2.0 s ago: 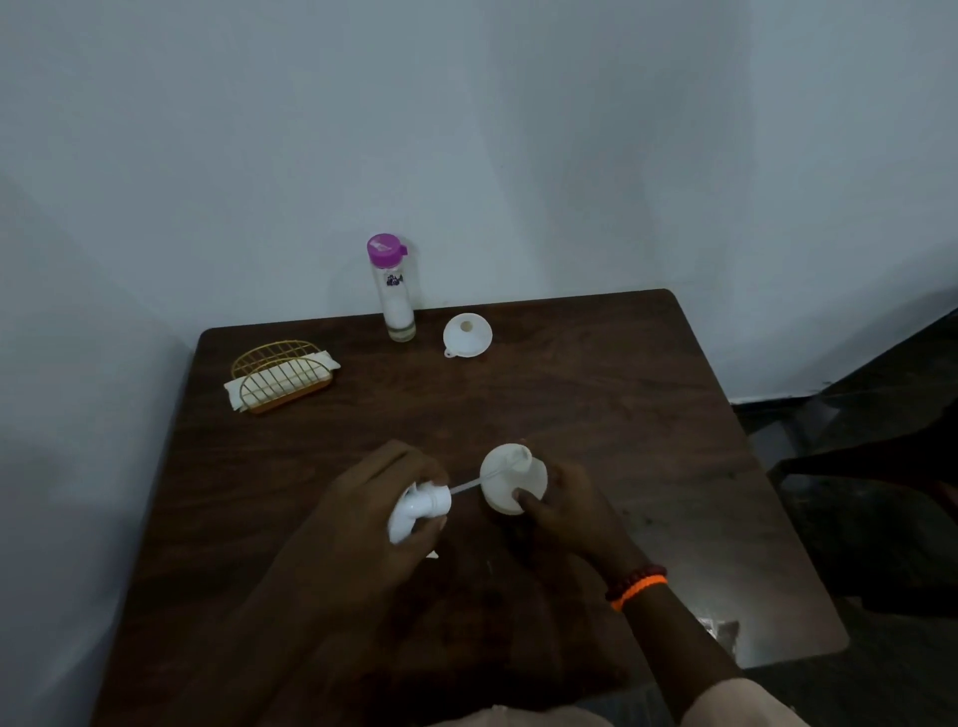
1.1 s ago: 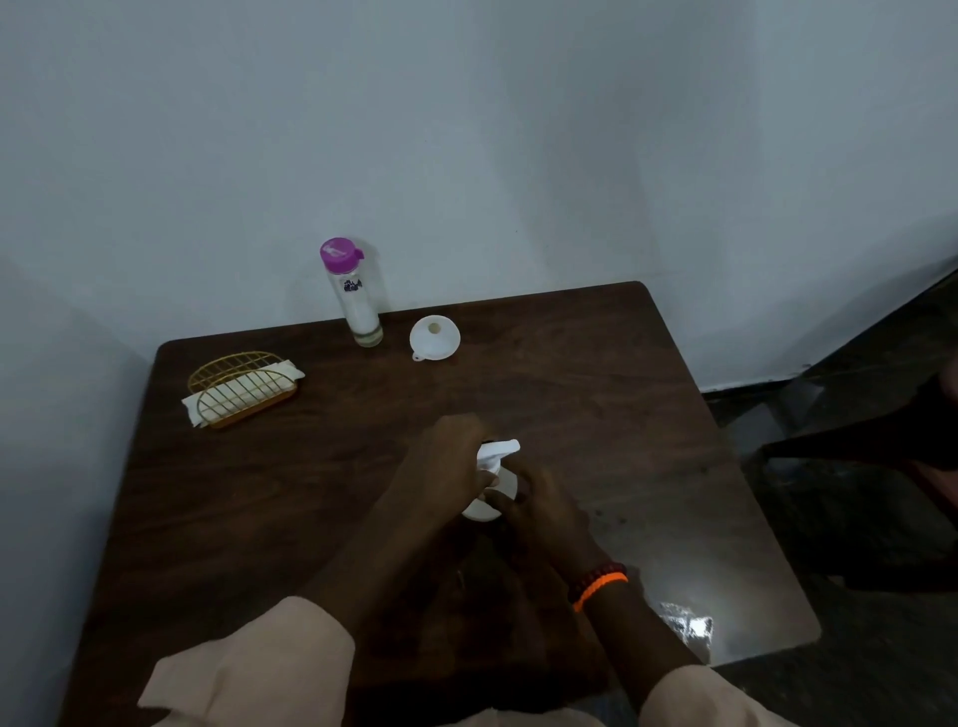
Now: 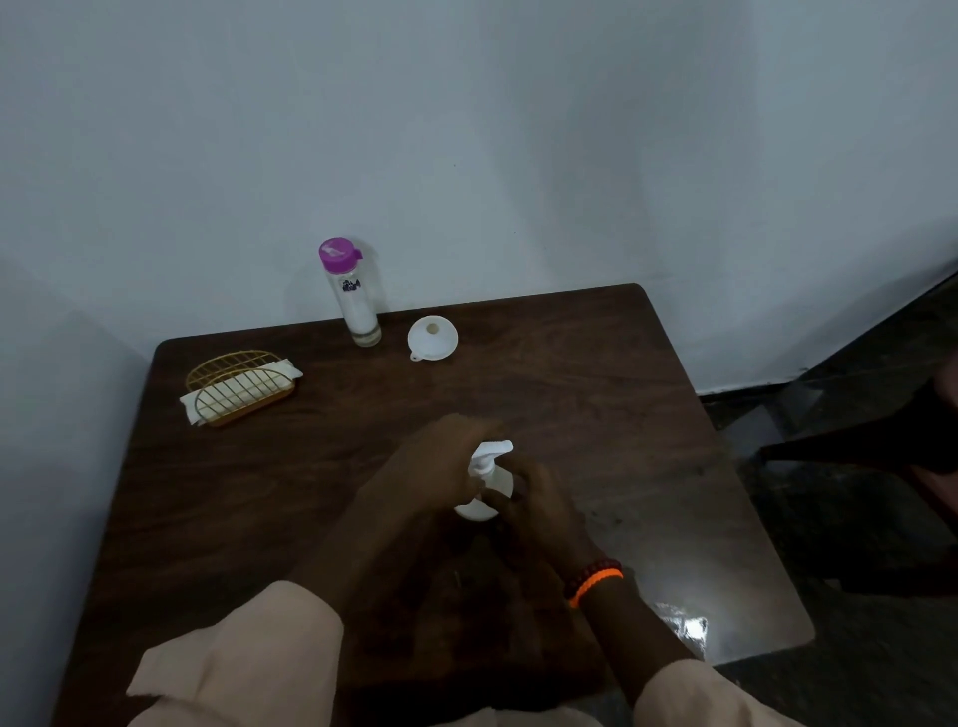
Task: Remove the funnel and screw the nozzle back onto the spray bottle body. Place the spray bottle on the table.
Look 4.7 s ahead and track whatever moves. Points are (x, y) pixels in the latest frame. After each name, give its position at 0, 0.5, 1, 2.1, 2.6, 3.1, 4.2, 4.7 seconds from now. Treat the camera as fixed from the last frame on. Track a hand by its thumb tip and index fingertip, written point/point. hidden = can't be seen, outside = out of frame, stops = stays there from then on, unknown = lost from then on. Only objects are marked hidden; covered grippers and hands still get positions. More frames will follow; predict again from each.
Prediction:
white trigger spray nozzle: (488, 454) (487, 455) (488, 456) hidden (508, 523) outside outside (604, 718)
translucent spray bottle body: hidden (482, 494) (483, 494) (472, 491) (491, 559) outside outside outside

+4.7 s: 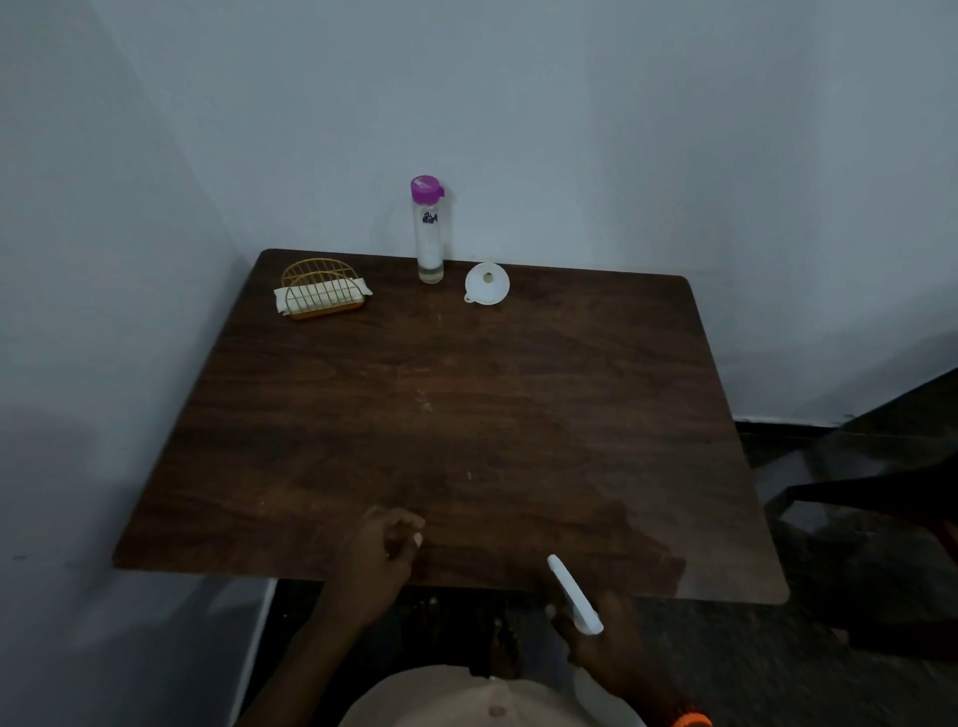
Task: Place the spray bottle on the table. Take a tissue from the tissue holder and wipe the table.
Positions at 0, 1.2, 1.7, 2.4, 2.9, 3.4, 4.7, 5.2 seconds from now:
white trigger spray nozzle: (575, 595) hidden hidden (579, 226) (576, 219) stops
translucent spray bottle body: (602, 691) hidden hidden (560, 273) stops

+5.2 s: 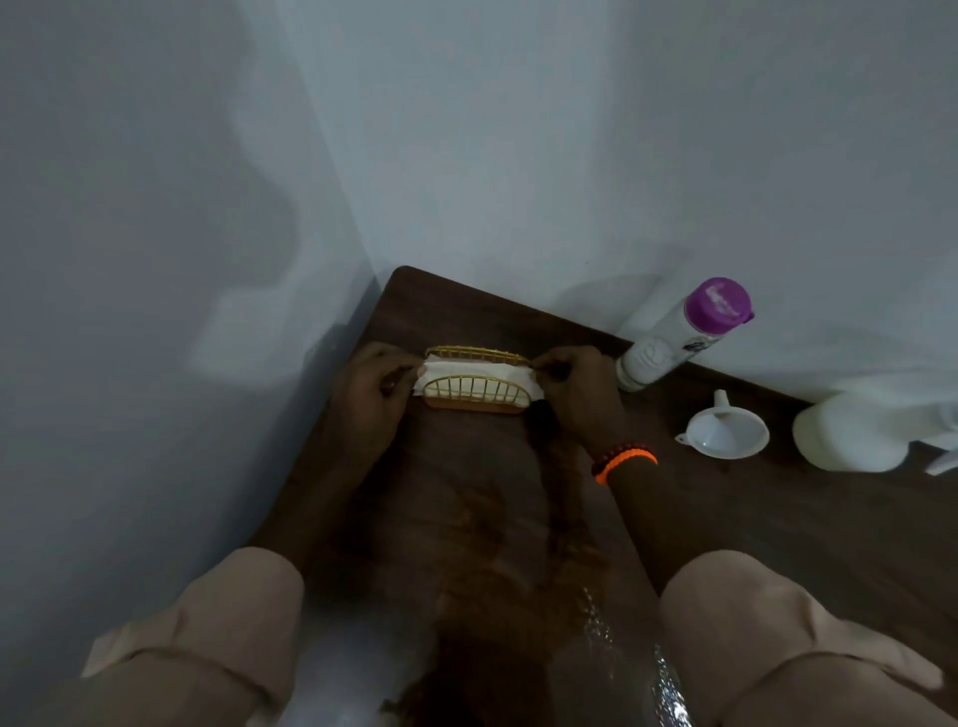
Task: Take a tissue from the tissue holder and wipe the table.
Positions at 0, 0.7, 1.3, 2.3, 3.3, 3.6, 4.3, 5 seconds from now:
white paper tissue: (477, 375) (488, 367) (561, 624) outside outside outside outside outside
left hand: (416, 369)/(421, 361) (487, 351)/(491, 351) (501, 610)/(496, 564) outside outside outside outside outside
right hand: (539, 373)/(534, 362) (506, 382)/(503, 362) (614, 626)/(605, 616) outside outside outside outside outside

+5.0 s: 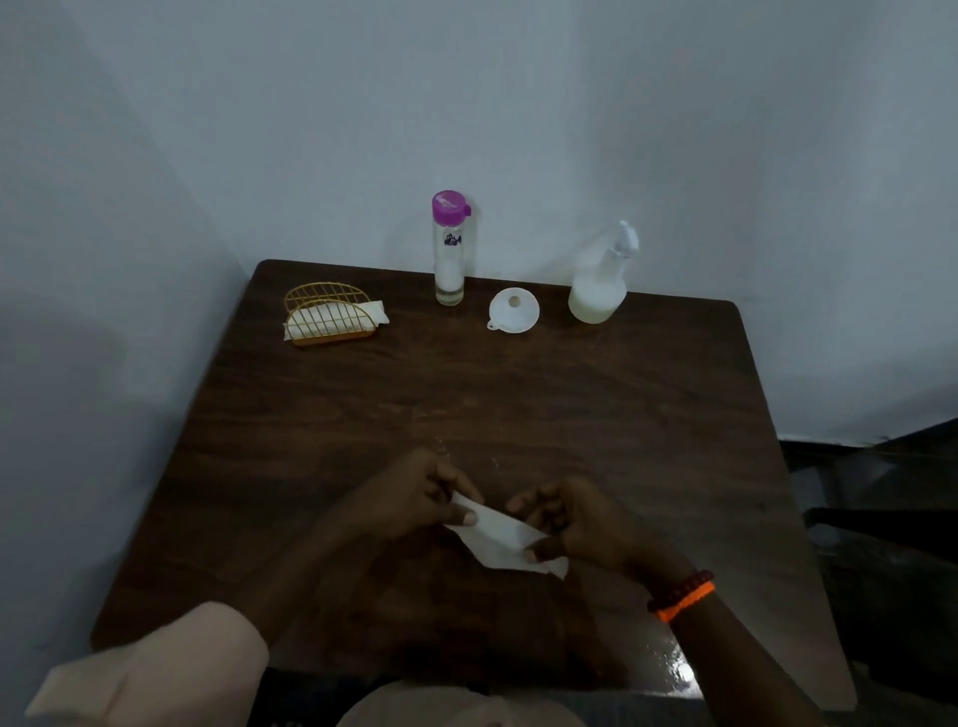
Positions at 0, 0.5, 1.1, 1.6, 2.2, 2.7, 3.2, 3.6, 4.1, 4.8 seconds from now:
white paper tissue: (503, 540) (469, 408) (452, 443) (454, 457) (421, 522) (559, 557) (442, 604) (538, 636) (583, 636) (550, 695)
left hand: (470, 514)/(483, 500) (434, 438)/(439, 425) (370, 454)/(369, 432) (341, 471)/(341, 457) (355, 504)/(353, 482) (375, 539)/(372, 501) (377, 581)/(370, 538) (433, 624)/(425, 575) (567, 672)/(582, 608) outside
right hand: (530, 556)/(513, 515) (517, 428)/(505, 419) (440, 460)/(454, 423) (444, 494)/(452, 447) (392, 562)/(413, 516) (545, 589)/(567, 545) (410, 659)/(425, 598) (527, 669)/(543, 610) (574, 704)/(602, 641) outside

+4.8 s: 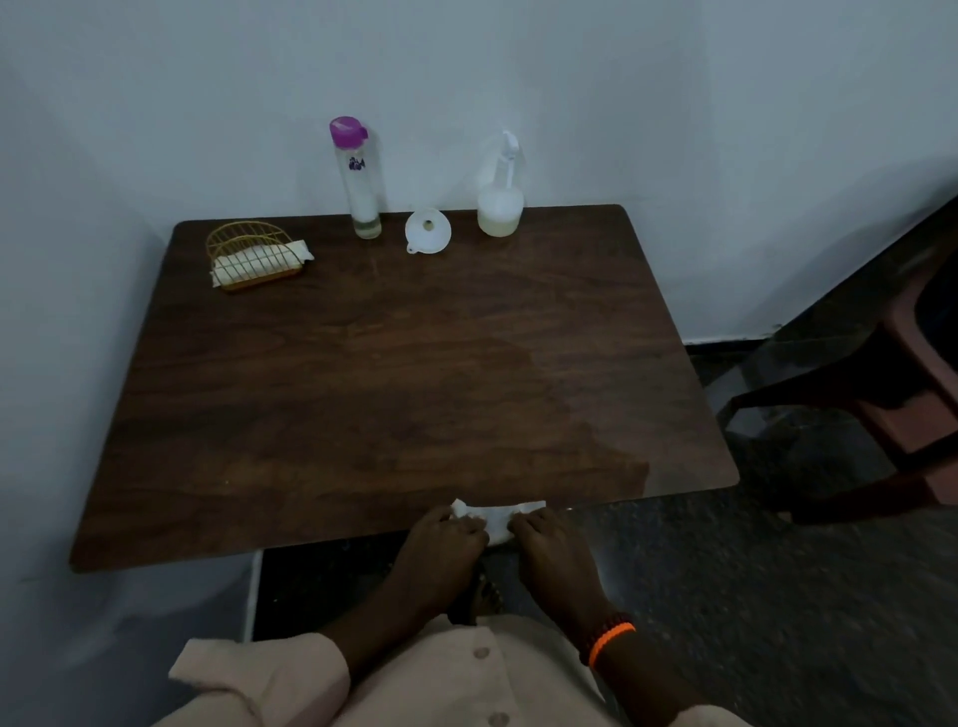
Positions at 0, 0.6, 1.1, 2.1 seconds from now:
white paper tissue: (498, 519) (493, 532) (577, 452) (730, 303)
left hand: (466, 581)/(472, 566) (482, 532)/(482, 526) (581, 439)/(569, 446) (732, 308)/(729, 314)
right hand: (516, 576)/(512, 549) (519, 527)/(504, 529) (595, 450)/(588, 448) (743, 317)/(733, 294)

